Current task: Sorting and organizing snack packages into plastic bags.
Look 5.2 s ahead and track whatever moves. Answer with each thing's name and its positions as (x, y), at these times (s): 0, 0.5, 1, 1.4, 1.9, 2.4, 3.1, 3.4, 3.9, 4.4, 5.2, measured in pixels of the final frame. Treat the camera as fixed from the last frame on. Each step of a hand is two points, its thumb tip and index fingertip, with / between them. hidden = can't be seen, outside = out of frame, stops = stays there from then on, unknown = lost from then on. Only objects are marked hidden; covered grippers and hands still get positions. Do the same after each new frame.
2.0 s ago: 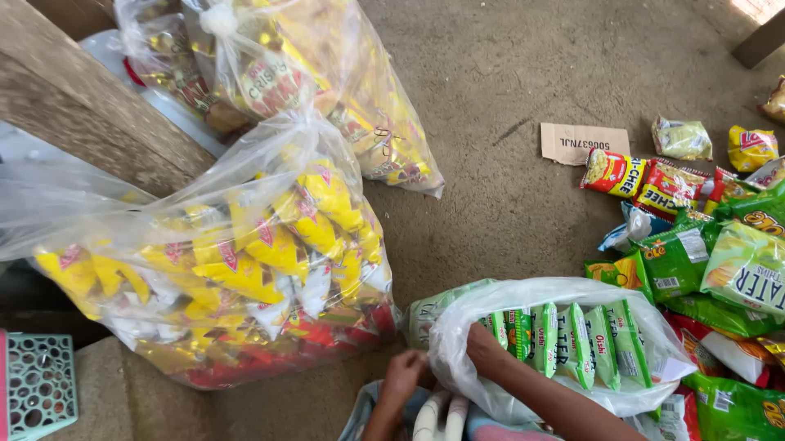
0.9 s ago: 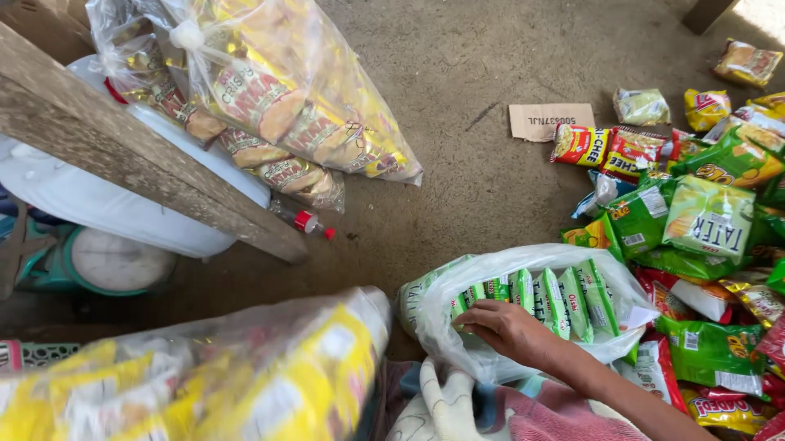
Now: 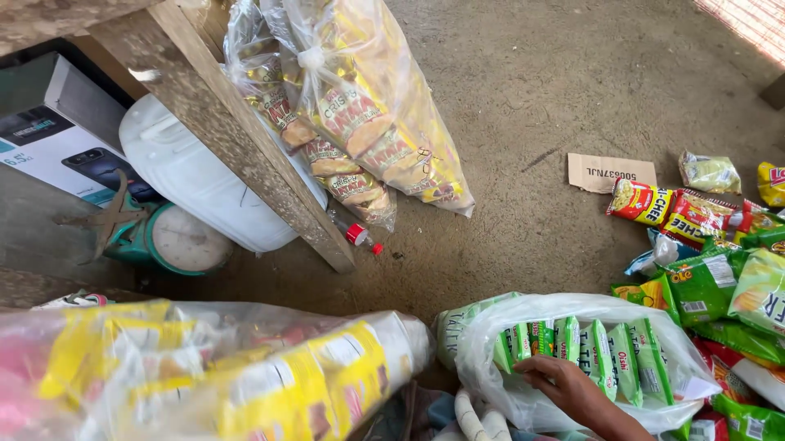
clear bag of yellow and red snack packets: hidden (270, 260) (258, 270) (274, 255) (403, 234) stops
white plastic bag of green snack packets: (579, 360) (571, 357) (569, 346) (576, 365) (548, 355) (566, 353) (567, 354) (568, 352) (561, 350) (567, 350) (538, 344)
right hand: (526, 381)/(515, 368) (542, 378)/(533, 364) (555, 368)/(548, 358) (599, 385)/(593, 370) (645, 391)/(690, 384) (708, 396)/(720, 399) (538, 363)/(531, 345) (510, 342)/(505, 309) (580, 374)/(584, 347) (668, 385)/(665, 375) (587, 391)/(587, 371)

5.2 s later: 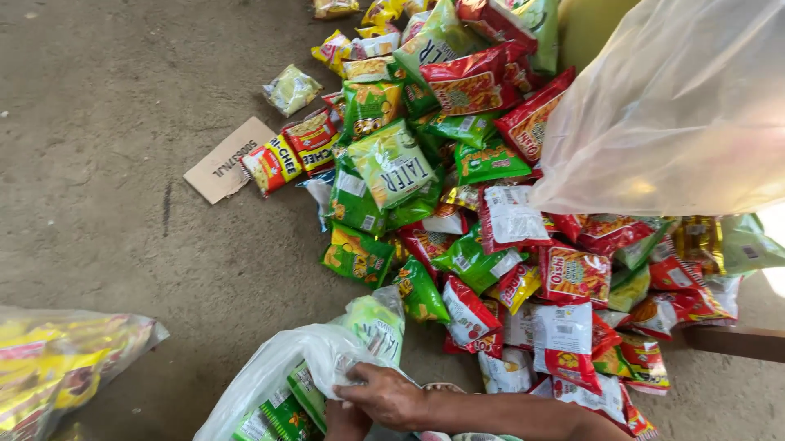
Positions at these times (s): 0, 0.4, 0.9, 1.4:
white plastic bag of green snack packets: (307, 386) (294, 400) (300, 402) (305, 406)
left hand: (370, 384)/(362, 363) (370, 372)/(370, 337) (383, 375)/(384, 342) outside
right hand: (351, 405)/(335, 391) (376, 332)/(369, 316) (388, 314)/(387, 297) (356, 384)/(337, 373)

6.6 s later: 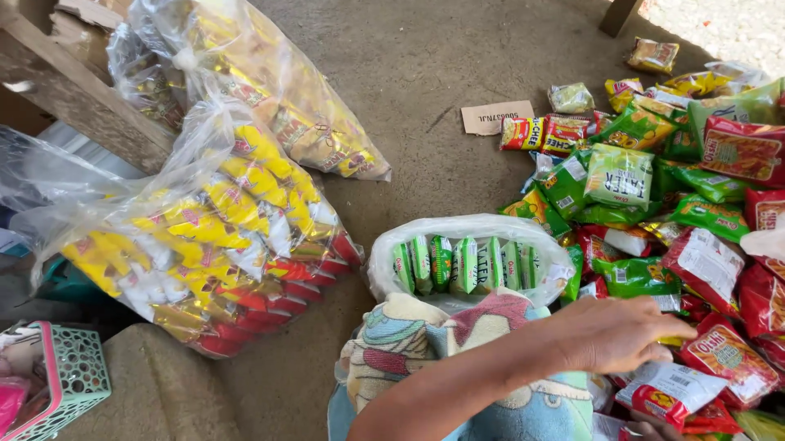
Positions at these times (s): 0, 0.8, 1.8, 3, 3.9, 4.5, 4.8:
red and white Rinbee snack packet: (671, 392) (671, 392) (629, 377) (651, 322) (644, 325) (637, 336) (670, 327)
red Oishi prawn crackers packet: hidden outside outside outside (628, 381) (625, 398) (625, 398)
left hand: (662, 358)/(690, 331) (631, 348)/(653, 327) (594, 352)/(641, 330) (646, 339)/(635, 317) (644, 336)/(625, 313) (639, 338)/(622, 309) (633, 319)/(617, 271)
right hand: (643, 422)/(636, 413) outside (662, 415)/(644, 408) outside outside (659, 392)/(650, 362) (648, 365)/(663, 348)

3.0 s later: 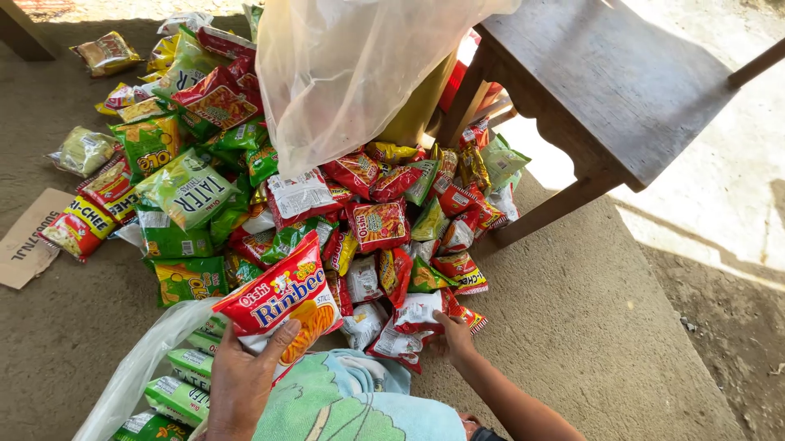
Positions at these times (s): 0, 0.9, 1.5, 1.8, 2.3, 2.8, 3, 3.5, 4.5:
white plastic bag of green snack packets: (166, 380) (166, 380) (166, 380) (166, 380) (166, 380) (167, 425) (161, 422) (145, 433) (131, 436)
red and white Rinbee snack packet: (282, 306) (283, 312) (294, 317) (294, 293) (149, 365) (189, 371) (171, 363) (196, 343) (214, 324)
red Oishi prawn crackers packet: (422, 311) (361, 295) (375, 299) stops
left hand: (291, 325)/(277, 310) (289, 323)/(273, 310) (291, 325)/(270, 307) (264, 329)/(226, 298) (151, 358)/(127, 340) (190, 375)/(180, 368) (177, 369)/(144, 364) (215, 342)/(182, 342) (243, 316)/(214, 314)
right hand: (437, 312)/(441, 318) (406, 298)/(421, 272) (346, 329)/(332, 304) (325, 319)/(323, 292) (244, 352)/(222, 329) (233, 316)/(248, 298) (234, 318)/(242, 299) (230, 319)/(231, 308) (219, 320)/(218, 298)

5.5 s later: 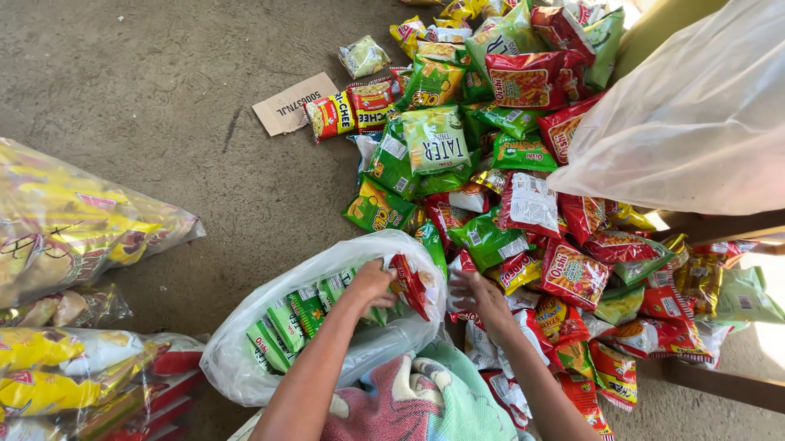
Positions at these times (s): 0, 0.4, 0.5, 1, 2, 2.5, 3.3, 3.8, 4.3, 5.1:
red Oishi prawn crackers packet: (530, 341) (530, 341) (530, 341) (530, 341) (542, 353) (515, 357) (499, 319) (485, 325) (484, 309) (523, 313)
left hand: (398, 271)/(396, 265) (384, 278)/(385, 254) (382, 278)/(383, 260) (369, 285)/(373, 264) (521, 350)/(517, 316) (511, 366)/(488, 306) (473, 289)/(463, 290) (477, 290)/(456, 298) (446, 268)/(439, 273) (483, 290)/(473, 273)
right hand: (475, 275)/(454, 273) (439, 326)/(431, 320) (433, 328)/(428, 322) (429, 325)/(424, 314) (579, 398)/(581, 390) (582, 387)/(583, 379) (562, 307)/(557, 309) (536, 299)/(526, 309) (554, 294)/(538, 300) (592, 301)/(573, 299)

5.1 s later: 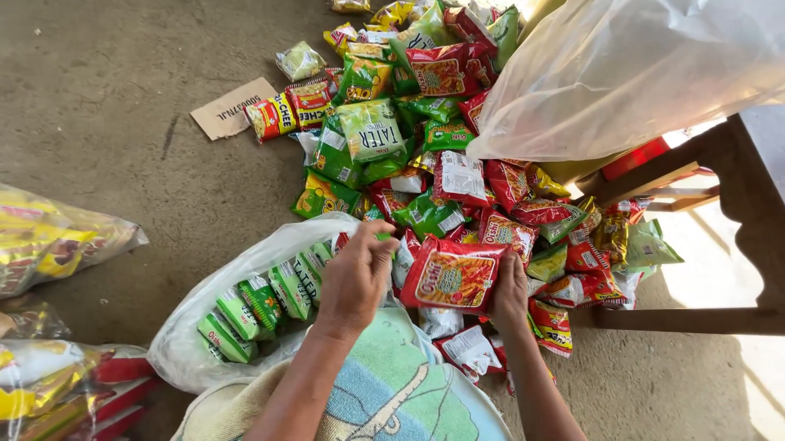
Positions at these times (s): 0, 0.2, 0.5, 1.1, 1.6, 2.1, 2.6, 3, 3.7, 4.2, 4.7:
white plastic bag of green snack packets: (258, 306) (258, 306) (258, 306) (258, 306) (278, 315) (282, 308) (284, 311) (284, 307) (392, 268) stops
red Oishi prawn crackers packet: (455, 277) (473, 280) (421, 226) (360, 256) (335, 281) (330, 267) (346, 271) stops
red snack packet with white back label: (470, 352) (470, 352) (470, 352) (470, 352) (470, 352) (470, 352) (470, 352) (470, 352) (470, 352) (491, 360) (522, 381)
left hand: (392, 240)/(385, 229) (381, 241)/(375, 231) (395, 264)/(364, 209) (355, 276)/(347, 206) (288, 279)/(291, 275) (291, 277)/(292, 238) (347, 303)/(346, 285) (326, 302)/(323, 279) (502, 333)/(517, 301) (483, 333)/(492, 310) (485, 337)/(490, 313)
right hand: (511, 256)/(496, 257) (525, 265)/(513, 263) (486, 249)/(477, 247) (372, 292)/(370, 232) (348, 296)/(339, 275) (341, 303)/(330, 269) (387, 283)/(386, 272) (421, 311)/(418, 299) (501, 387)/(497, 401) (490, 363)/(481, 370) (523, 381)/(511, 381)

